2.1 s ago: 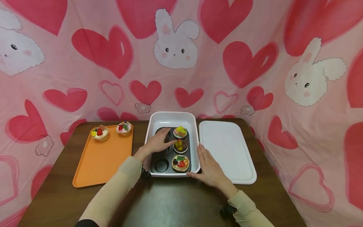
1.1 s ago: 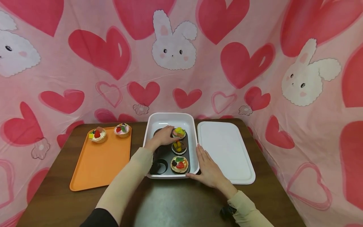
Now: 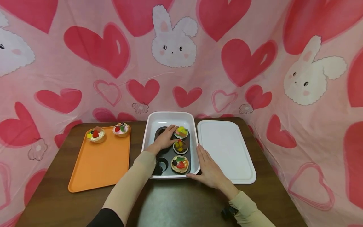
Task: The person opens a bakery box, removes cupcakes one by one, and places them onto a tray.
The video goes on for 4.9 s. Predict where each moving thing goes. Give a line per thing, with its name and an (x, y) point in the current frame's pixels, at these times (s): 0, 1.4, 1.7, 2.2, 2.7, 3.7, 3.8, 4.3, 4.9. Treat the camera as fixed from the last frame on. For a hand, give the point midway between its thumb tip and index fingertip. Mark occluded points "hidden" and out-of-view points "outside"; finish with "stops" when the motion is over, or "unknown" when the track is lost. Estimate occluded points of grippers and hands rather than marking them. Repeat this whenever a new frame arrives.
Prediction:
pink cupcake with yellow fruit topping: (181, 132) (181, 133) (181, 130) (178, 124) (177, 123) (160, 129) (157, 131) (137, 136) (121, 138)
left hand: (178, 134) (178, 134) (179, 131) (176, 125) (176, 124) (158, 128) (154, 130) (135, 135) (116, 138)

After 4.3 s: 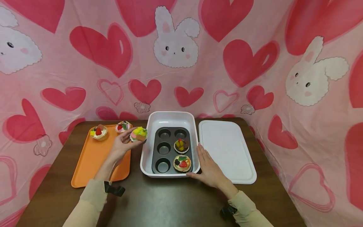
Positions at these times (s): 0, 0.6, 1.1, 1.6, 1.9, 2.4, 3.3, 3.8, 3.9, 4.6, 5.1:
pink cupcake with yellow fruit topping: (139, 134) (123, 136) (120, 140) (122, 140) (122, 140) (120, 142) stops
left hand: (136, 134) (119, 136) (117, 140) (119, 141) (120, 141) (119, 142) (117, 144) (128, 140) (135, 140) (172, 146) (180, 147)

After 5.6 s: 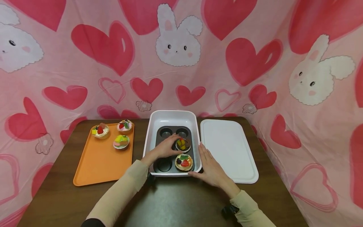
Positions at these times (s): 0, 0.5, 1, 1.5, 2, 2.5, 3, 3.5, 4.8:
chocolate cupcake with orange fruit slices: (183, 145) (183, 145) (182, 145) (182, 145) (183, 142) (179, 139) (180, 138) (171, 135) (130, 139)
left hand: (182, 146) (182, 147) (183, 147) (182, 147) (184, 144) (181, 140) (181, 139) (172, 136) (131, 139)

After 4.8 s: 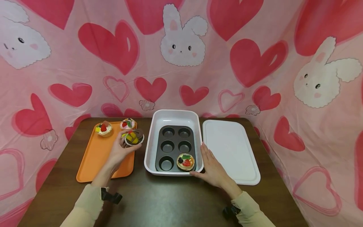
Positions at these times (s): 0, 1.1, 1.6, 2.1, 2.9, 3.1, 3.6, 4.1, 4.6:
chocolate cupcake with orange fruit slices: (133, 137) (99, 144) (97, 147) stops
left hand: (134, 137) (98, 144) (94, 147) (97, 147) (94, 148) (94, 149) (93, 147) (106, 145) (139, 145)

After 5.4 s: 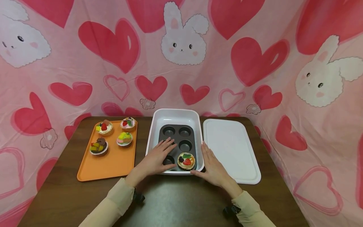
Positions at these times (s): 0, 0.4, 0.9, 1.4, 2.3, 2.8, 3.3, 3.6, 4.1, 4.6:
cream cupcake with berries and green leaf: (186, 161) (186, 161) (186, 161) (186, 160) (185, 158) (180, 149) (171, 143) (162, 143) (141, 145) (127, 152)
left hand: (176, 157) (183, 160) (188, 163) (187, 164) (186, 159) (182, 150) (172, 143) (162, 143) (140, 144) (126, 151)

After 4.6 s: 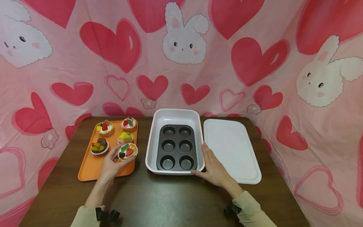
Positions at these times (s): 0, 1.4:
cream cupcake with berries and green leaf: (128, 152) (124, 159)
left hand: (127, 151) (124, 158)

